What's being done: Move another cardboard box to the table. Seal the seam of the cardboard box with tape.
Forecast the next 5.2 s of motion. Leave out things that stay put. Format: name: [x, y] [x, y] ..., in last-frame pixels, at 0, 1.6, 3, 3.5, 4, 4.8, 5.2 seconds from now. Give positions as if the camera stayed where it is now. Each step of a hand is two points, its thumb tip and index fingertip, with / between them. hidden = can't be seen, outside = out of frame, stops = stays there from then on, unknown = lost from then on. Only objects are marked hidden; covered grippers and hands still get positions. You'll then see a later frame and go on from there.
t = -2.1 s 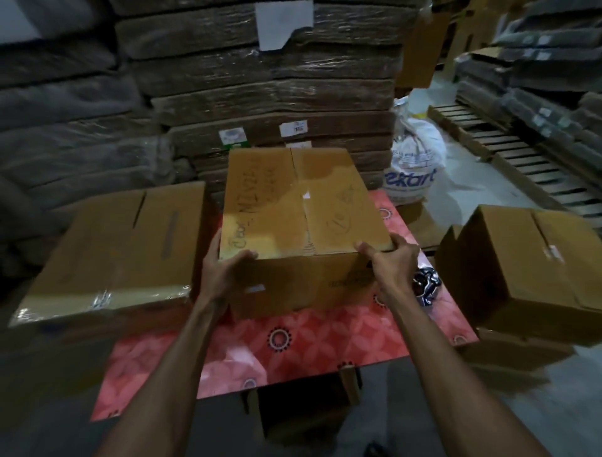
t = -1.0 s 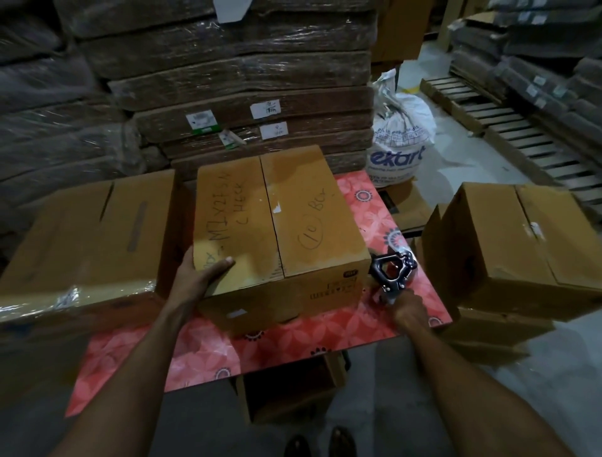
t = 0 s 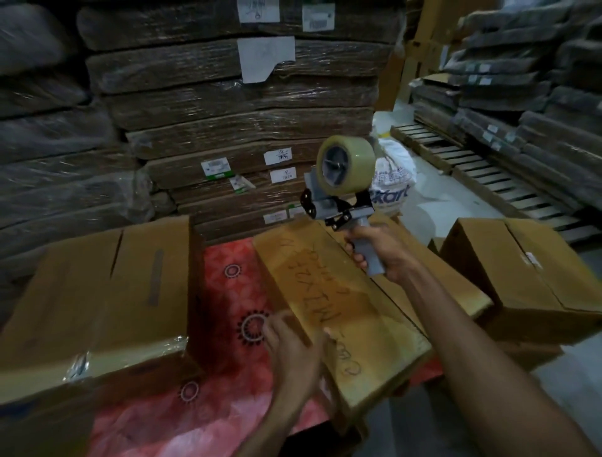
cardboard box with handwriting: [362, 306] [367, 289] hidden [369, 296] [352, 284] [339, 272] [334, 266]
tape dispenser with clear tape roll: [342, 196] [346, 220] [335, 217] [376, 256] [360, 237] [372, 257] [365, 249]
left hand: [333, 329]/[299, 311] [311, 204]/[313, 207] unknown
right hand: [346, 234]/[347, 239] [358, 263]/[359, 264] [344, 253]/[347, 259] [389, 303]/[398, 312] [371, 281]/[378, 291] [382, 306]/[388, 314] [375, 294]/[379, 303]

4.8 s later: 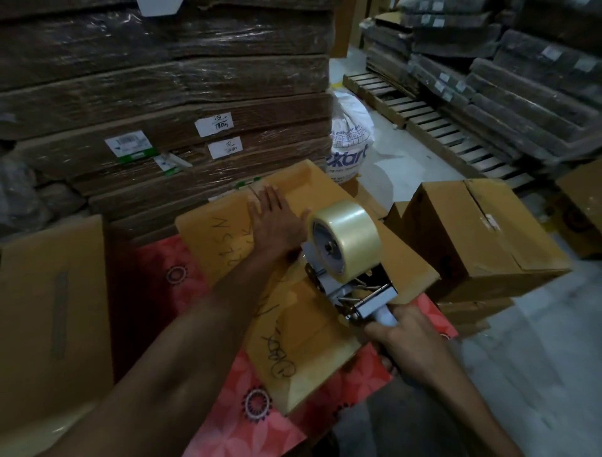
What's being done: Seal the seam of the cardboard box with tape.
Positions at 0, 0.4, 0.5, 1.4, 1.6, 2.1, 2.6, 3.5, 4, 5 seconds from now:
cardboard box with handwriting: [306, 273] [299, 266] [294, 258] [290, 252] [291, 250] [290, 247] [294, 244] [295, 245] [299, 241] [274, 253]
tape dispenser with clear tape roll: [348, 269] [339, 260] [335, 251] [378, 294] [373, 288] [369, 281] [400, 336] [387, 341] [438, 339] [413, 301]
left hand: [304, 215]/[274, 188] [300, 238]/[284, 199] [295, 231]/[280, 193] [326, 297]/[328, 290] [329, 303]/[333, 269] [336, 316]/[336, 260] [336, 313]/[340, 257] [345, 314]/[338, 257] [360, 296]/[339, 253] [327, 309]/[308, 263]
right hand: [365, 330]/[372, 338] [355, 315]/[360, 325] [350, 306]/[356, 317] [392, 359]/[403, 376] [386, 349]/[390, 364] [383, 339]/[387, 350] [419, 410]/[428, 429] [388, 412]/[396, 416] [419, 379]/[413, 393] [416, 318]/[434, 310]

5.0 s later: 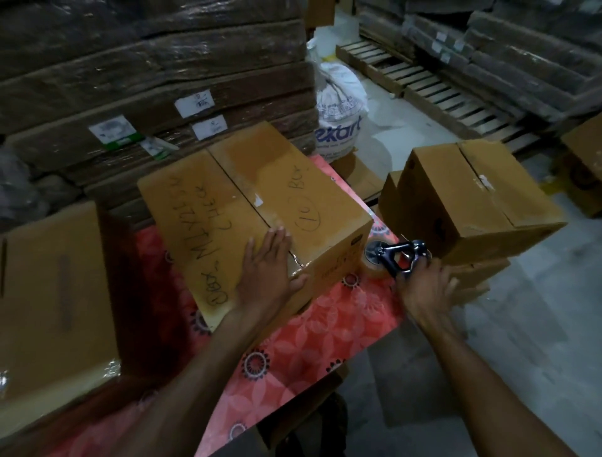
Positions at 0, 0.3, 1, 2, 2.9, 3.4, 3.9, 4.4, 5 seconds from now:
cardboard box with handwriting: [256, 221] [254, 226] [258, 229] [249, 222] [248, 265] [267, 263] stops
tape dispenser with clear tape roll: [397, 259] [380, 255] [380, 255] [380, 255] [401, 272] [406, 262] [423, 160] [375, 154] [381, 177]
left hand: [308, 269]/[288, 227] [315, 274]/[295, 237] [241, 177]/[227, 159] [163, 203]/[142, 201] [278, 261]/[270, 223] [309, 247]/[297, 208] [331, 259]/[317, 216] [311, 162]/[336, 199] [328, 203]/[328, 202]
right hand: [400, 276]/[419, 267] [291, 228]/[288, 223] [237, 218]/[241, 192] [316, 185]/[323, 174] [418, 272]/[417, 267] [399, 297]/[397, 300] [405, 206]/[411, 214] [372, 234]/[371, 235] [379, 249]/[375, 247]

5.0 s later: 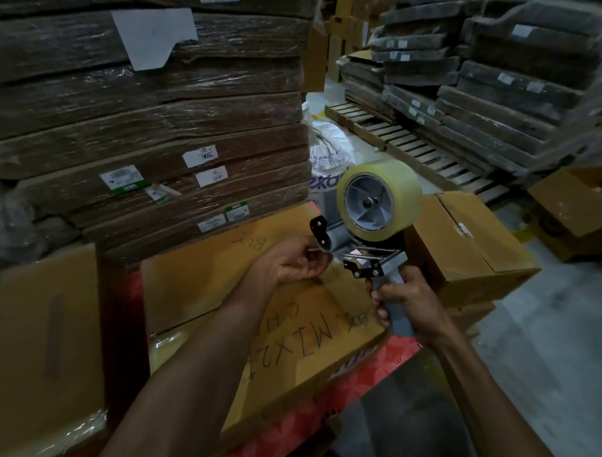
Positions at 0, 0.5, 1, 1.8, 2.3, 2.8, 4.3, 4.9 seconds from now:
cardboard box with handwriting: [259, 309] [259, 309] [259, 309] [259, 309] [259, 309] [260, 305] [250, 293] [250, 291]
tape dispenser with clear tape roll: [372, 229] [364, 224] [347, 209] [337, 209] [334, 213] [365, 250] [373, 253] [408, 289]
left hand: [323, 250]/[324, 249] [303, 205]/[306, 209] [308, 191]/[307, 197] [306, 194]/[306, 203] unknown
right hand: [372, 293]/[368, 291] [362, 287]/[365, 294] [347, 265]/[351, 271] [341, 264]/[346, 266] [344, 265]/[347, 269] [368, 311]/[373, 320] [382, 313]/[391, 321] [425, 352]/[431, 356]

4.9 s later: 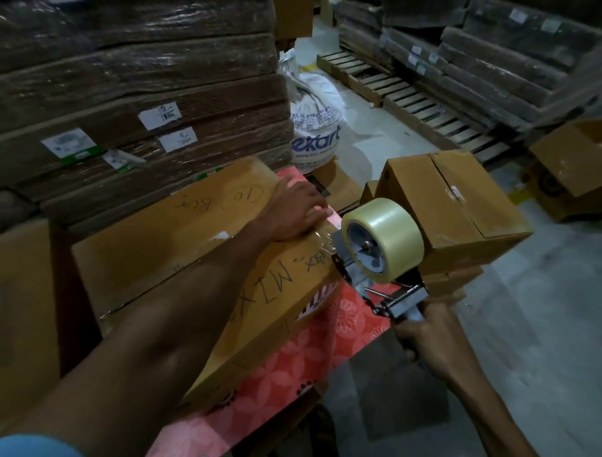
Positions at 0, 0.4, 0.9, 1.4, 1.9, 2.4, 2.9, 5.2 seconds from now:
cardboard box with handwriting: [214, 269] [192, 263] [187, 268] [186, 267] [189, 266] [193, 270] [189, 271] [174, 290]
tape dispenser with clear tape roll: [381, 266] [351, 248] [365, 263] [352, 268] [378, 266] [364, 273] [340, 279] [340, 279]
left hand: [329, 208]/[325, 213] [313, 227]/[316, 215] [318, 226]/[304, 222] [312, 232]/[314, 222] [327, 249]/[314, 225] [336, 252]/[323, 230] [233, 180]/[228, 169] [197, 335]/[171, 358]
right hand: [397, 331]/[401, 336] [363, 310]/[372, 319] [389, 327]/[393, 328] [370, 332]/[374, 334] [375, 301]/[376, 315] [362, 312]/[379, 307] [245, 188]/[243, 180] [271, 263]/[270, 250]

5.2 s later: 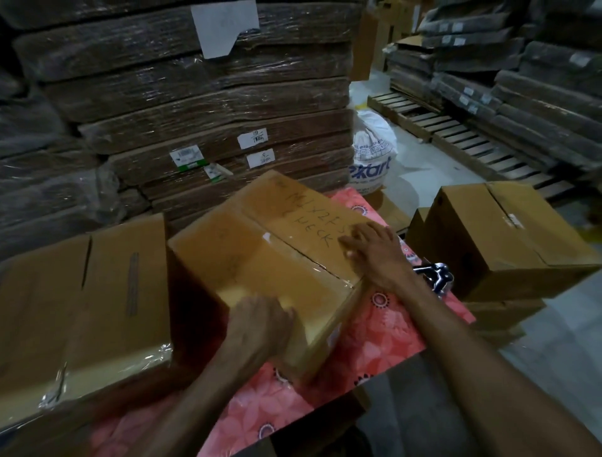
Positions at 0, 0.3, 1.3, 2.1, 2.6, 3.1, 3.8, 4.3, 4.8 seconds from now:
cardboard box with handwriting: [273, 264] [276, 266] [300, 269] [312, 275] stops
tape dispenser with clear tape roll: [433, 280] [433, 280] [433, 280] [459, 220] [458, 203] [441, 198] [429, 185] [418, 189] [403, 175]
left hand: [291, 299]/[267, 317] [291, 262]/[286, 238] [341, 256]/[312, 232] [366, 261]/[346, 232] [385, 206]/[394, 231] [380, 214]/[387, 226] [370, 211]/[373, 205] [352, 172]/[351, 176] [357, 173]/[355, 175]
right hand: [349, 253]/[345, 245] [277, 359]/[292, 301] [409, 290]/[414, 262] [439, 260]/[439, 262] [448, 276]/[437, 259] [430, 275]/[419, 259] [420, 241]/[416, 244] [412, 247]/[415, 252] [400, 232]/[403, 238]

